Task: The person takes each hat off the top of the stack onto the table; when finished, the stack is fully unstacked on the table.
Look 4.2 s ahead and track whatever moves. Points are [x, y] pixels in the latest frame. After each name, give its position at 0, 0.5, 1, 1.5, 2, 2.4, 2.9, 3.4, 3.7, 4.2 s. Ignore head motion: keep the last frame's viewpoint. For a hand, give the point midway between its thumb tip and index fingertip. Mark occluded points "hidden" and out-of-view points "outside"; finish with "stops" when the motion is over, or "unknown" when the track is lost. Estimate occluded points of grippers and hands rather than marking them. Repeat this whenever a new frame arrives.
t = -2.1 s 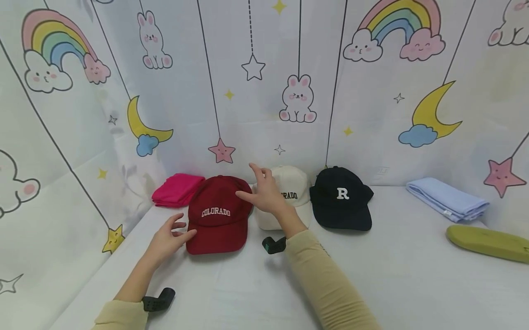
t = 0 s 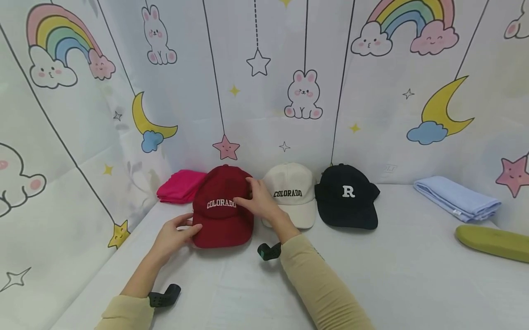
dark red COLORADO cap: [223, 206] [223, 201] [226, 197] [233, 192] [247, 186] [263, 182] [284, 180] [304, 175] [318, 174] [342, 172]
left hand: [197, 221] [197, 215] [199, 210] [205, 205] [222, 199] [238, 194] [259, 192] [280, 188] [294, 186] [318, 184]
right hand: [242, 189] [242, 182] [242, 175] [251, 169] [270, 162] [288, 159] [310, 157] [332, 153] [346, 151] [371, 147]

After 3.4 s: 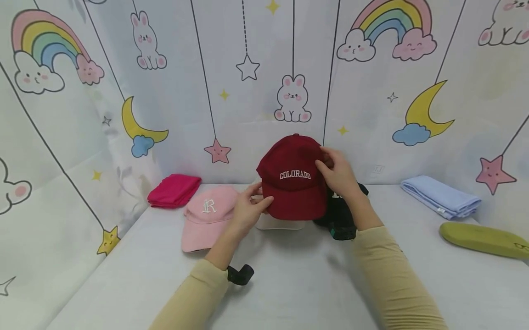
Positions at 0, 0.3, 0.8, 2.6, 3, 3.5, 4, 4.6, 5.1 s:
dark red COLORADO cap: [294, 177] [308, 176] [331, 173] [398, 187] [402, 193] [402, 196] [395, 198] stops
left hand: [270, 190] [284, 188] [307, 185] [372, 198] [379, 206] [382, 210] [381, 209] [370, 201] [352, 198]
right hand: [320, 155] [333, 152] [357, 148] [431, 165] [435, 173] [433, 176] [419, 178] [406, 186] [400, 192]

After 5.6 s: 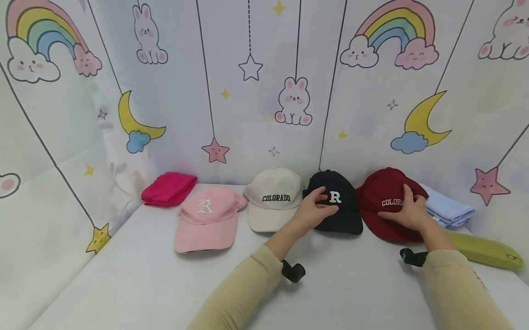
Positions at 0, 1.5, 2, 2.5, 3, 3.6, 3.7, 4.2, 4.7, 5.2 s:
light pink cap with R logo: [207, 218] [207, 218] [207, 218] [207, 218] [207, 218] [207, 218] [207, 217] [206, 215] [208, 210] [211, 206]
left hand: [333, 198] [256, 190] [215, 205] [183, 222] [175, 231] [173, 236] [174, 237] [177, 238] [180, 232] [184, 225]
right hand: [398, 199] [329, 167] [295, 167] [268, 170] [246, 179] [230, 197] [229, 198] [228, 193] [229, 189] [232, 183]

